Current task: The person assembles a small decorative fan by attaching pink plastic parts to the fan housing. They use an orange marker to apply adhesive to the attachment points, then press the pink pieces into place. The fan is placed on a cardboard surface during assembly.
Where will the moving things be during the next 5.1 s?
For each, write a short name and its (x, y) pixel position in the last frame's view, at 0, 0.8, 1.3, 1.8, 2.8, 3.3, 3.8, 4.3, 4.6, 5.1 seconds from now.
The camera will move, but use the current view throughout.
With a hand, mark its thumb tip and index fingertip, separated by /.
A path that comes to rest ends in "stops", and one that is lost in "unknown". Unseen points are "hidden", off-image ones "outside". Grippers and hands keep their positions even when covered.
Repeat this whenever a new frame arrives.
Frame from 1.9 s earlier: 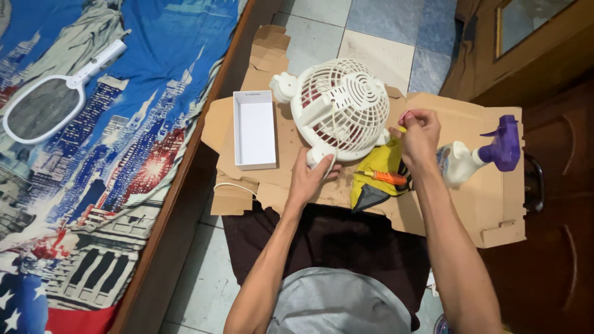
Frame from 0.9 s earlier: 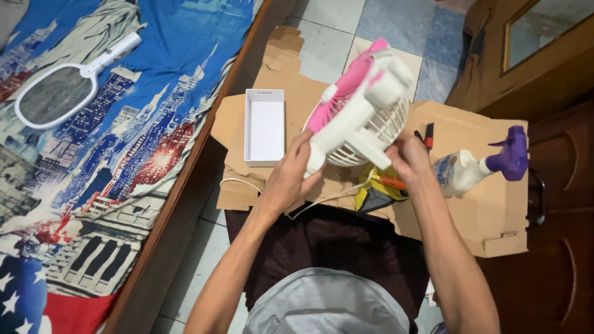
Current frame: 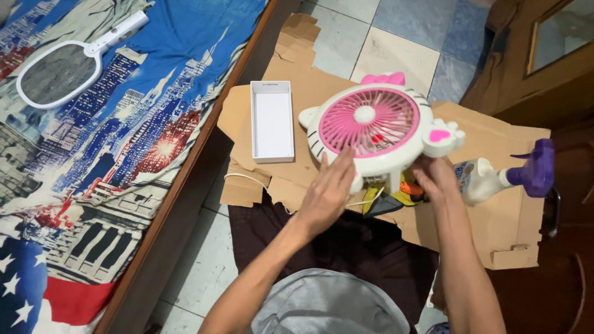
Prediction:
white and pink cat-shaped fan: (368, 130) (384, 144) (376, 148) (378, 148) (390, 152) stops
small pink plastic ear piece: hidden (466, 169) (404, 164) (344, 159) (330, 115) (330, 117) (329, 120) (329, 117) (325, 116) (331, 116)
left hand: (349, 190)/(354, 163) (365, 211)/(373, 186) (359, 232)/(359, 195) (334, 158)/(341, 152) (325, 123)/(327, 113) (331, 116)/(326, 112) (337, 122)/(323, 113) (337, 124)/(324, 112) (336, 119)/(329, 105) (327, 126)/(329, 107)
right hand: (422, 137)/(415, 127) (468, 175)/(470, 178) (414, 175)/(411, 160) (352, 169)/(351, 155) (321, 104)/(314, 98) (315, 106)/(309, 103) (312, 110)/(307, 105) (324, 115)/(316, 103) (319, 113)/(317, 104) (320, 116)/(320, 105)

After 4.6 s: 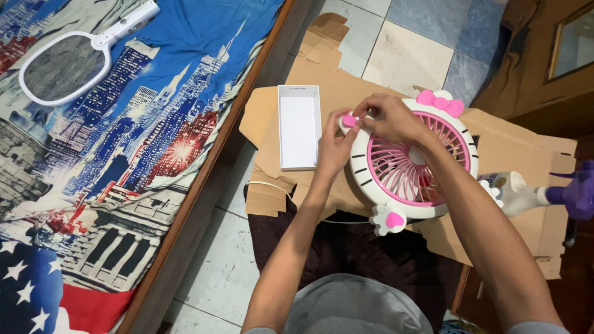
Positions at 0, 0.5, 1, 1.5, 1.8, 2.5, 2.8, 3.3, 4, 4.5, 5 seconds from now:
left hand: (359, 123)/(351, 108) (347, 129)/(350, 110) (348, 123)/(352, 114) (343, 124)/(340, 107) (344, 119)/(346, 111) (350, 121)/(350, 111) (351, 123)/(350, 114) (354, 124)/(349, 111) (348, 123)/(350, 111) stops
right hand: (346, 120)/(344, 110) (347, 122)/(346, 111) (351, 122)/(345, 112) (353, 104)/(347, 95) (346, 107)/(341, 100) (347, 110)/(348, 103) (345, 110)/(345, 102) (353, 114)/(345, 107) (350, 119)/(347, 108) (349, 122)/(350, 112) (352, 119)/(343, 106)

